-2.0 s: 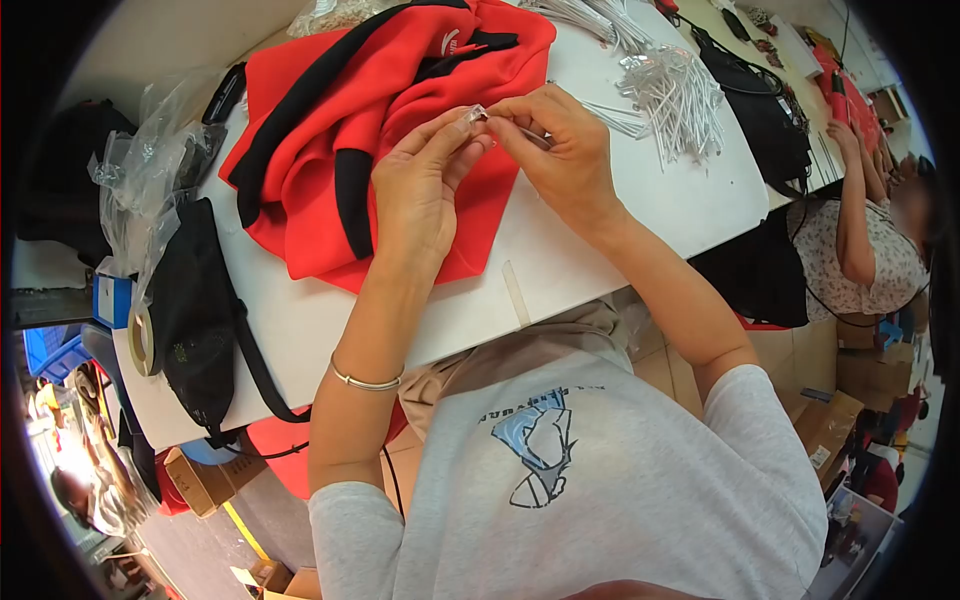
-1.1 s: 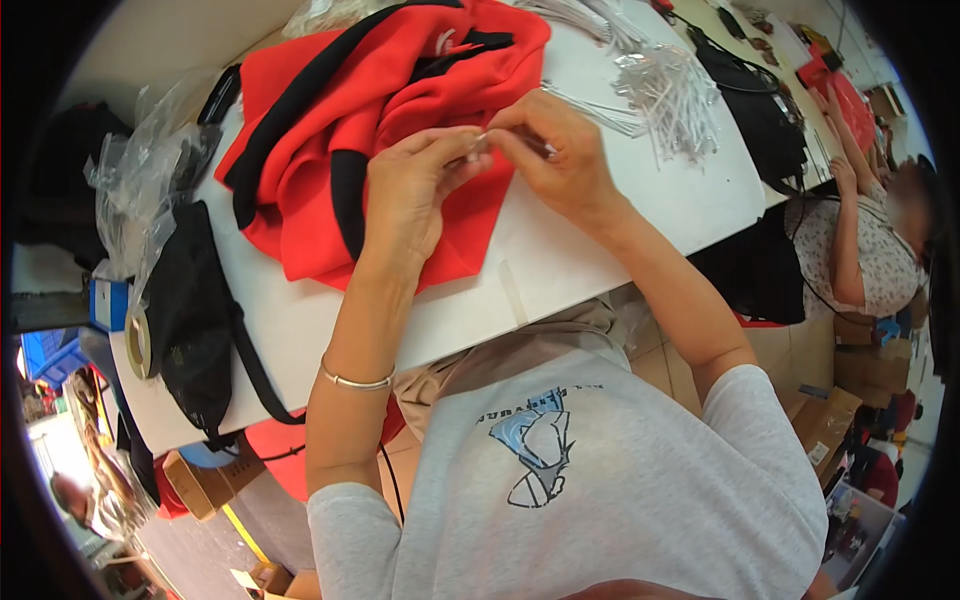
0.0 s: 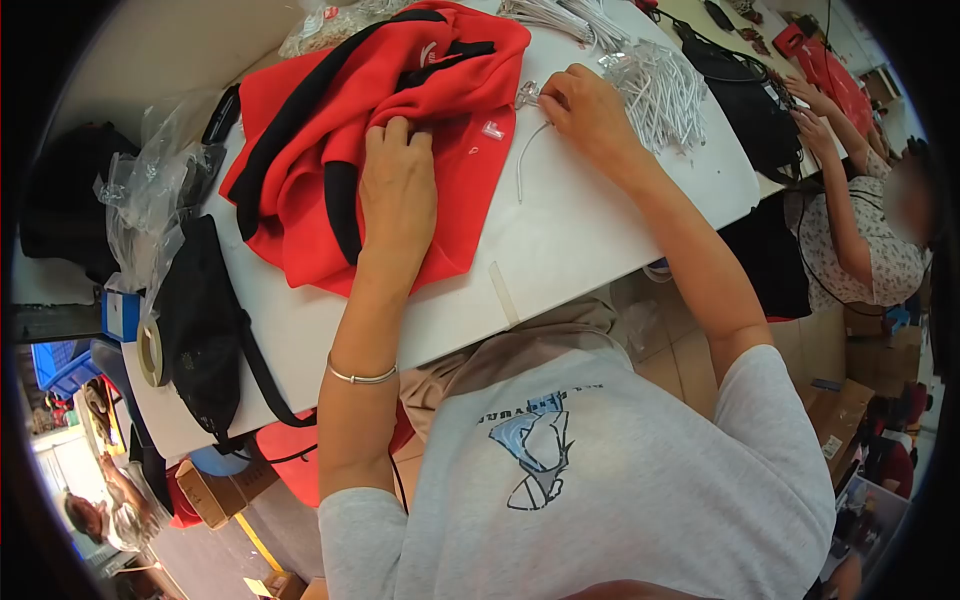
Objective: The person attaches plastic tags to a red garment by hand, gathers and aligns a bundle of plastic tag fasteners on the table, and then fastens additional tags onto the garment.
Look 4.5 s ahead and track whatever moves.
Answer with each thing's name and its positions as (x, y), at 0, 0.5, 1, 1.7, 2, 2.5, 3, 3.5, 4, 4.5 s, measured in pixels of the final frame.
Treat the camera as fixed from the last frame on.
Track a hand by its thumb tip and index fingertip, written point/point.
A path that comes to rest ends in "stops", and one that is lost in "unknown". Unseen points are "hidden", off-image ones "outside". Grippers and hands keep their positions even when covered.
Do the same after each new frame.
white metal-tipped fastener: (549, 99) (532, 112) (498, 139) (488, 163) (494, 163) (512, 174) (504, 148) (508, 145) (507, 143) (510, 135)
left hand: (417, 150)/(419, 133) (416, 148)/(418, 140) (435, 143)/(438, 130) (461, 141)/(455, 118) (458, 136)/(449, 113) (456, 138)/(447, 114) (461, 137)/(464, 126) (446, 134)/(453, 132) (445, 138)/(452, 136) (450, 137)/(457, 130)
right hand: (543, 97)/(549, 98) (506, 110)/(508, 105) (477, 140)/(479, 139) (480, 126)/(477, 137) (484, 123)/(480, 132) (490, 140)/(489, 143) (488, 146)/(486, 142) (487, 141)/(476, 133) (490, 146)/(478, 140) (492, 138)/(488, 134)

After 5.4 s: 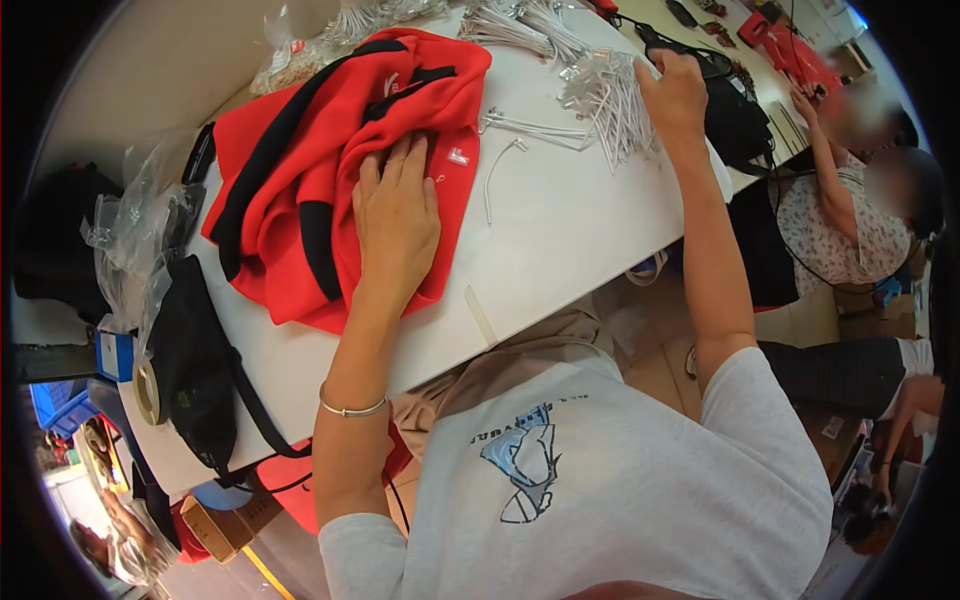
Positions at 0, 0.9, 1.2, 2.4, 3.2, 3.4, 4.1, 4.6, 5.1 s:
white metal-tipped fastener: hidden (500, 127) (499, 136) (456, 200) (467, 199) (471, 201) (473, 195) (465, 176) (478, 163)
left hand: (416, 178)/(423, 150) (423, 178)/(425, 164) (416, 177)/(421, 158) (414, 168)/(403, 150) (424, 163)/(425, 150) (424, 166)/(427, 157) (412, 171)/(419, 164) (410, 172)/(416, 170) (419, 168)/(431, 165)
right hand: (642, 68)/(652, 66) (500, 128)/(500, 122) (496, 135)/(496, 129) (441, 163)/(442, 170) (451, 168)/(450, 169) (448, 170)/(442, 167) (450, 182)/(440, 173) (449, 176)/(444, 173) (469, 153)/(470, 151)

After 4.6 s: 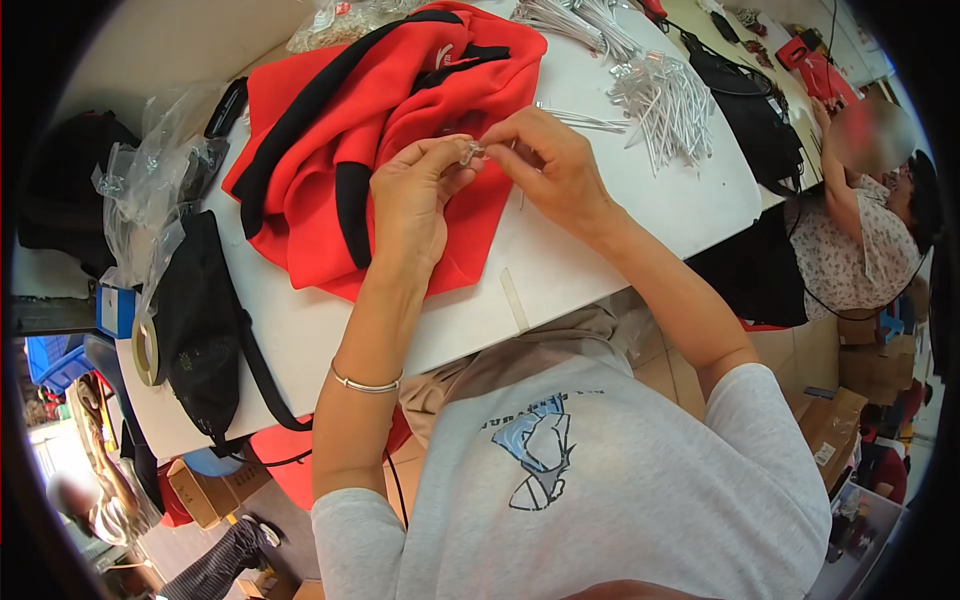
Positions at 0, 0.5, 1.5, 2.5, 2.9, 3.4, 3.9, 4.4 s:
white metal-tipped fastener: hidden hidden (559, 118) (517, 179) (519, 179) (525, 176) (514, 154) (508, 150)
left hand: (456, 143)/(463, 142) (467, 140)/(478, 139) (443, 162)/(451, 136) (467, 159)/(458, 102) (465, 160)/(455, 106) (469, 149)/(463, 118) (458, 134)/(464, 133) (453, 140)/(461, 139)
right hand: (497, 153)/(492, 148) (520, 132)/(522, 131) (553, 118)/(550, 111) (484, 147)/(481, 142) (489, 146)/(484, 142) (496, 142)/(492, 140) (494, 147)/(487, 140) (496, 155)/(489, 149)

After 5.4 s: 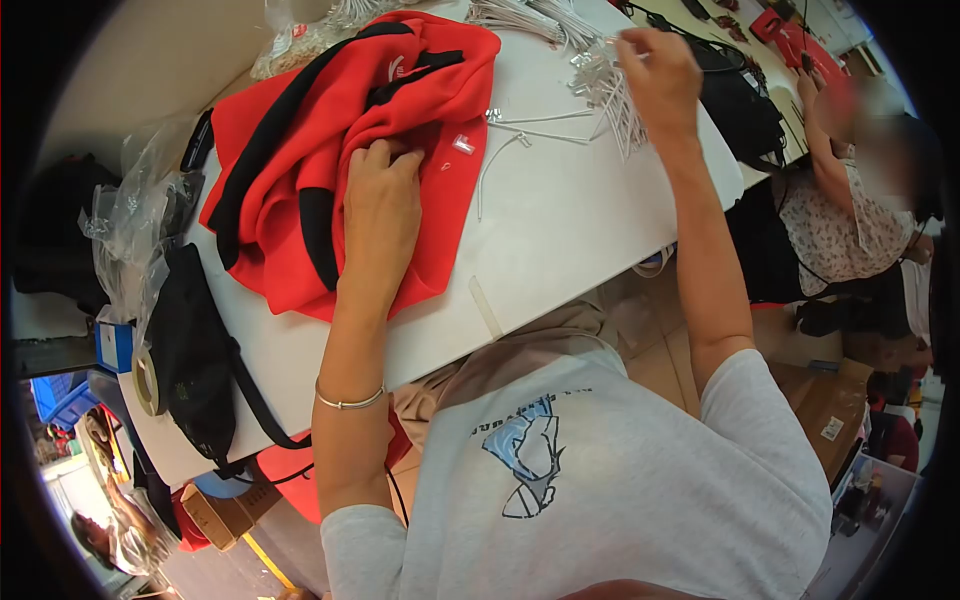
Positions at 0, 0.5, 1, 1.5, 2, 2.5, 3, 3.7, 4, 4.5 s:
white metal-tipped fastener: (546, 117) (521, 110) (461, 152) (460, 192) (460, 190) (449, 172) (448, 162) (444, 161) (436, 174) (461, 167)
left hand: (405, 162)/(412, 143) (414, 166)/(415, 131) (424, 162)/(415, 125) (430, 171)/(424, 135) (430, 175)/(422, 135) (436, 168)/(424, 135) (435, 153)/(442, 145) (417, 149)/(422, 143) (412, 151)/(418, 150) (419, 153)/(430, 151)
right hand: (618, 45)/(623, 34) (522, 111)/(525, 107) (460, 152)/(454, 145) (453, 155)/(447, 153) (450, 154)/(451, 157) (458, 155)/(458, 156) (459, 153)/(458, 150) (450, 155)/(443, 147) (447, 158)/(439, 151) (457, 154)/(450, 147)

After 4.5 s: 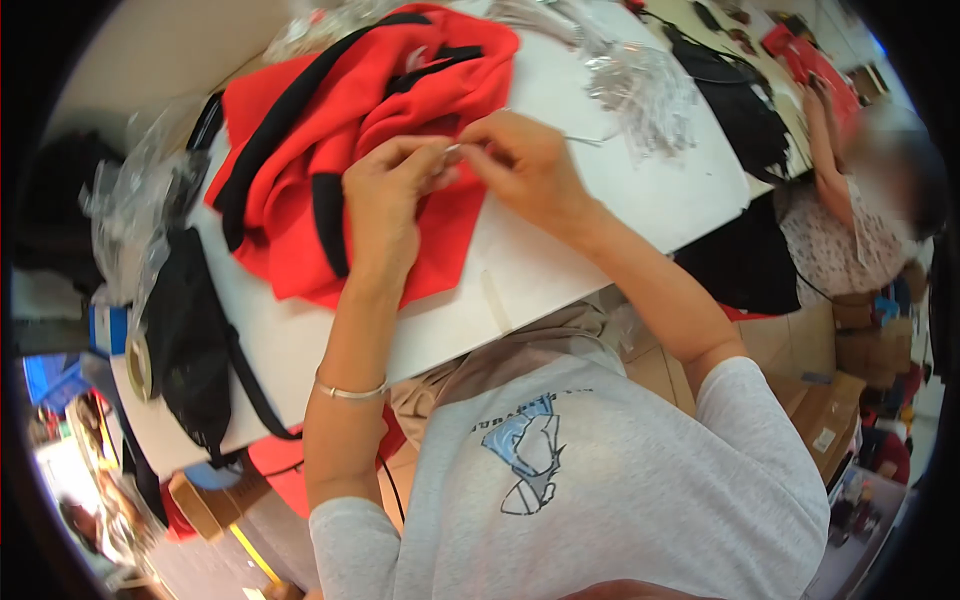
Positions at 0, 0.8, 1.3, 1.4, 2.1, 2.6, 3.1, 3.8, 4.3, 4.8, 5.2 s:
white metal-tipped fastener: (581, 139) (581, 139) (538, 115) (538, 113) (522, 119) (512, 126) (516, 124) (506, 123) (503, 118) (497, 127) (509, 137)
left hand: (437, 144)/(448, 142) (449, 145)/(453, 121) (449, 140)/(452, 123) (452, 138)/(451, 122) (465, 135)/(472, 124) (465, 141)/(465, 120) (469, 137)/(463, 99) (457, 122)/(460, 118) (457, 126)/(457, 121) (446, 126)/(451, 119) (448, 134)/(451, 127)
right hand: (474, 148)/(468, 140) (538, 109)/(542, 100) (522, 118)/(525, 116) (519, 116)/(520, 116) (493, 116)/(488, 118) (489, 131)/(490, 131) (491, 134)/(494, 135) (486, 131)/(482, 126) (488, 122)/(484, 114) (487, 128)/(482, 124) (489, 134)/(483, 125)

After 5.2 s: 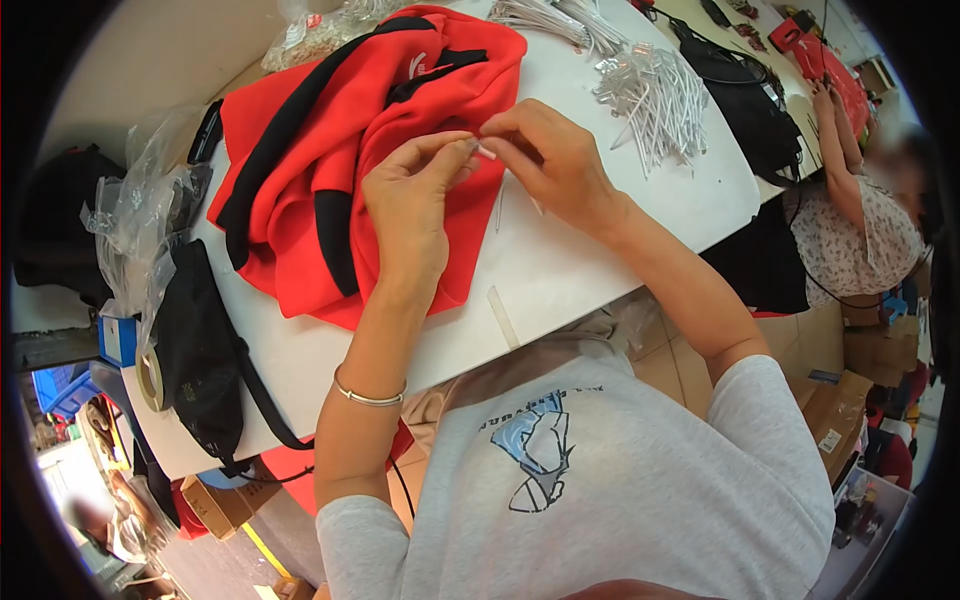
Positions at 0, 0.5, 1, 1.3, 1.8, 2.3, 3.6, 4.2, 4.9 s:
bundle of white metal-tipped fasteners: (655, 99) (655, 99) (655, 99) (655, 99) (655, 99) (655, 99) (667, 110) (661, 54) (672, 91)
white metal-tipped fastener: (518, 162) (519, 156) (526, 140) (516, 146) (521, 138) (716, 82) hidden hidden hidden
left hand: (454, 148)/(457, 140) (466, 145)/(471, 135) (464, 136)/(471, 126) (464, 141)/(471, 128) (475, 144)/(478, 132) (556, 159)/(562, 143) (609, 156)/(604, 121) (607, 121)/(583, 97) (722, 162)/(632, 59)
right hand: (497, 147)/(490, 138) (505, 144)/(505, 141) (504, 137)/(505, 138) (498, 142)/(499, 143) (515, 130)/(510, 127) (711, 89)/(706, 64) (668, 115)/(672, 122) (641, 14)/(632, 3) (664, 102)/(666, 62)

